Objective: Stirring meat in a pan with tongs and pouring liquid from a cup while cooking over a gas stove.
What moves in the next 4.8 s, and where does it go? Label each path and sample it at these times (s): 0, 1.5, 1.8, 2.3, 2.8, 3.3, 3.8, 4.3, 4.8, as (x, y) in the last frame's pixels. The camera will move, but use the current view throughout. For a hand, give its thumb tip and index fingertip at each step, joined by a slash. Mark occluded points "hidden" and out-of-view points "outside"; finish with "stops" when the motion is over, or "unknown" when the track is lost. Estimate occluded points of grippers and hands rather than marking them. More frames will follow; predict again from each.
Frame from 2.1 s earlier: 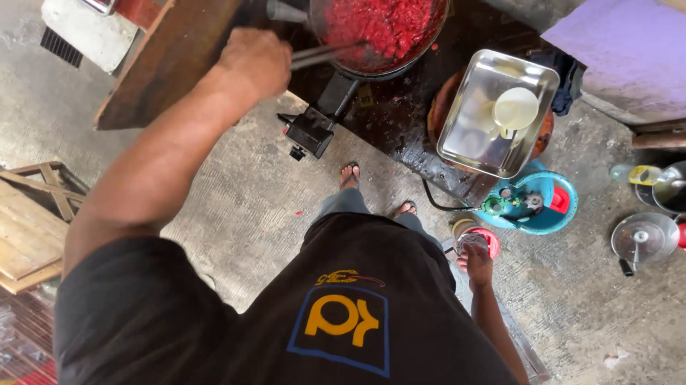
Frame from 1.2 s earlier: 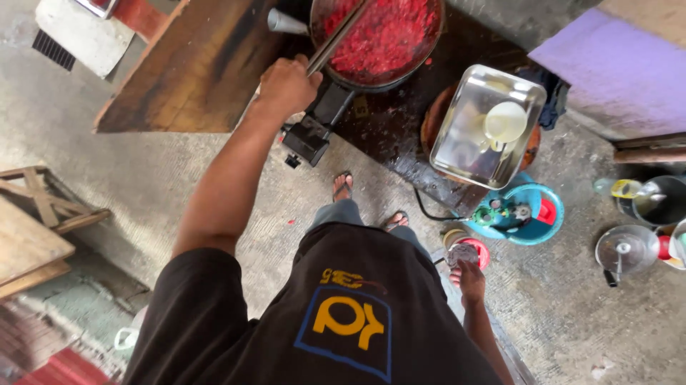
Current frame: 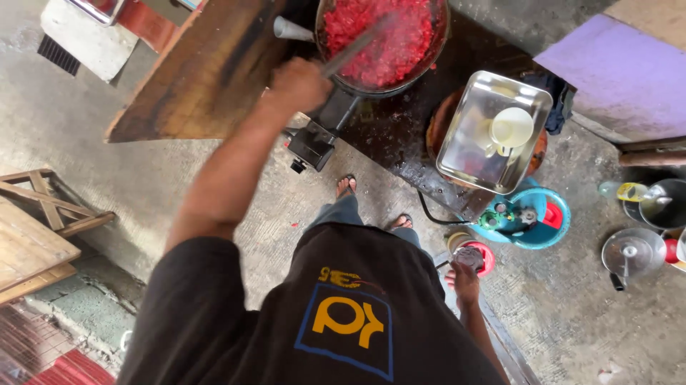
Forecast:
metal tongs: (348, 52) (354, 40) (368, 62) (333, 71) (312, 54) (347, 69) (359, 62) (339, 71) (317, 69)
left hand: (327, 85)/(314, 84) (340, 78)/(322, 85) (348, 93)/(335, 91) (316, 110)/(299, 108) (303, 98)/(283, 97) (319, 101)/(307, 96) (333, 86)/(320, 87) (320, 104)/(307, 98) (310, 104)/(294, 104)
right hand: (453, 258)/(451, 258) (452, 255)/(451, 257) (450, 246)/(451, 247) (446, 241)/(448, 242) (449, 252)/(452, 254) (454, 246)/(456, 248) stops

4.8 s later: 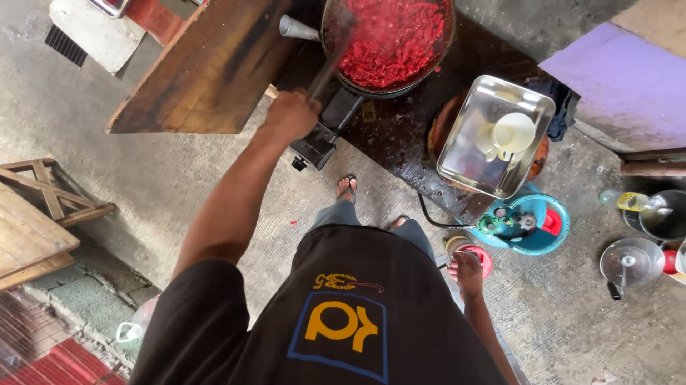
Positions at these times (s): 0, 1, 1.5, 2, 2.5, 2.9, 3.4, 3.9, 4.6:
metal tongs: (326, 71) (333, 77) (326, 63) (336, 50) (319, 78) (330, 58) (314, 60) (329, 49) (373, 48)
left hand: (318, 105)/(302, 105) (322, 112)/(284, 86) (315, 98)/(288, 79) (325, 85)/(301, 68) (296, 107)/(274, 102) (311, 83)/(286, 77) (304, 84)/(267, 68) (316, 78)/(272, 53) (352, 80)/(335, 75)
right hand: (454, 250)/(456, 252) (453, 252)/(456, 254) (454, 262)/(457, 264) (447, 261)/(448, 263) (444, 260)/(445, 262) (444, 262)/(446, 263) (450, 262)/(449, 263) (457, 276)/(455, 277) (460, 275)/(460, 276)

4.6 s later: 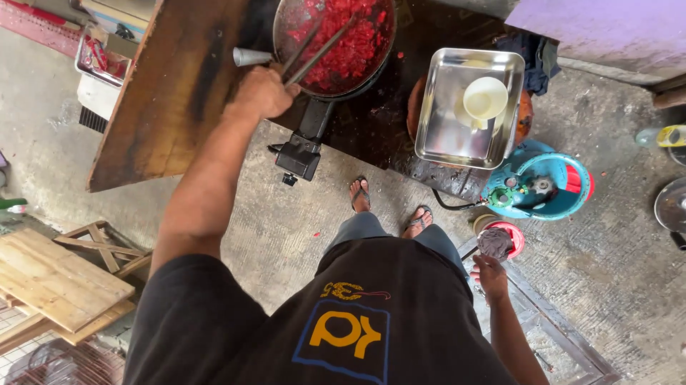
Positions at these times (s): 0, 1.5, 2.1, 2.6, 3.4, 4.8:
metal tongs: (307, 57) (265, 66) (287, 79) (312, 54) (307, 100) (295, 46)
left hand: (294, 92)/(280, 91) (252, 101)/(237, 97) (280, 115)/(265, 120) (323, 89)/(313, 103) (309, 150)/(298, 148) (286, 88)/(277, 74)
right hand: (473, 256)/(476, 257) (456, 249)/(456, 250) (469, 242)/(477, 243) (472, 241)/(481, 241) (457, 233)/(468, 233) (479, 253)/(473, 249)

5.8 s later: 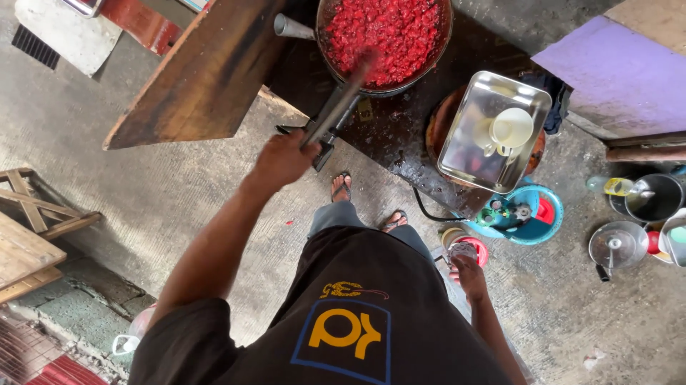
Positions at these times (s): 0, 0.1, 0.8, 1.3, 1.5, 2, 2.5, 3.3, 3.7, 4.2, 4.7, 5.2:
metal tongs: (333, 105) (324, 94) (347, 56) (349, 82) (333, 93) (340, 71) (353, 88) (340, 76) outside (395, 38) (250, 220) (251, 257)
left hand: (319, 146)/(299, 144) (315, 141)/(295, 139) (342, 101)/(324, 97) (345, 132)/(331, 128) (330, 144)/(316, 137) (339, 117)/(327, 118) (347, 135)/(326, 134) (337, 141)/(318, 136) (376, 22)/(370, 4) (363, 76)/(351, 66) (248, 262)/(243, 264) (255, 283)/(245, 288)
right hand: (450, 255)/(456, 255) (450, 254)/(456, 254) (454, 263)/(460, 262) (457, 258)/(464, 258) (457, 258)/(462, 257) (462, 258)/(466, 256) (475, 281)/(473, 278) (460, 290)/(458, 289) (461, 298)/(460, 295) (431, 313)/(428, 312) (407, 333)/(400, 323) (359, 369)/(348, 337)

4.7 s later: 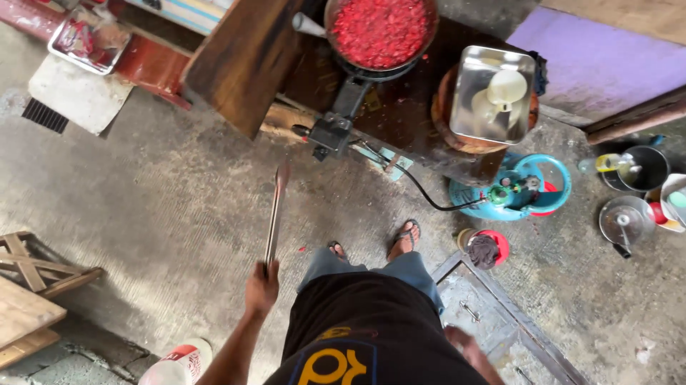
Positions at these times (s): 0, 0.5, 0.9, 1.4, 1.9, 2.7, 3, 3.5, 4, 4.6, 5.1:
metal tongs: (274, 222) (273, 274) (300, 248) (290, 272) (292, 266) (291, 262) stops
left hand: (277, 265)/(270, 272) (281, 300)/(270, 310) (292, 281)/(278, 273) (278, 300)/(271, 304) (279, 295)/(272, 298) (279, 291)/(271, 294) stops
right hand: (453, 318)/(442, 313) (415, 353)/(394, 326) (398, 375)/(382, 336) (392, 381)/(378, 338) (392, 377)/(375, 336) (387, 374)/(374, 334) (387, 372)/(374, 333) (387, 373)/(374, 332) stops

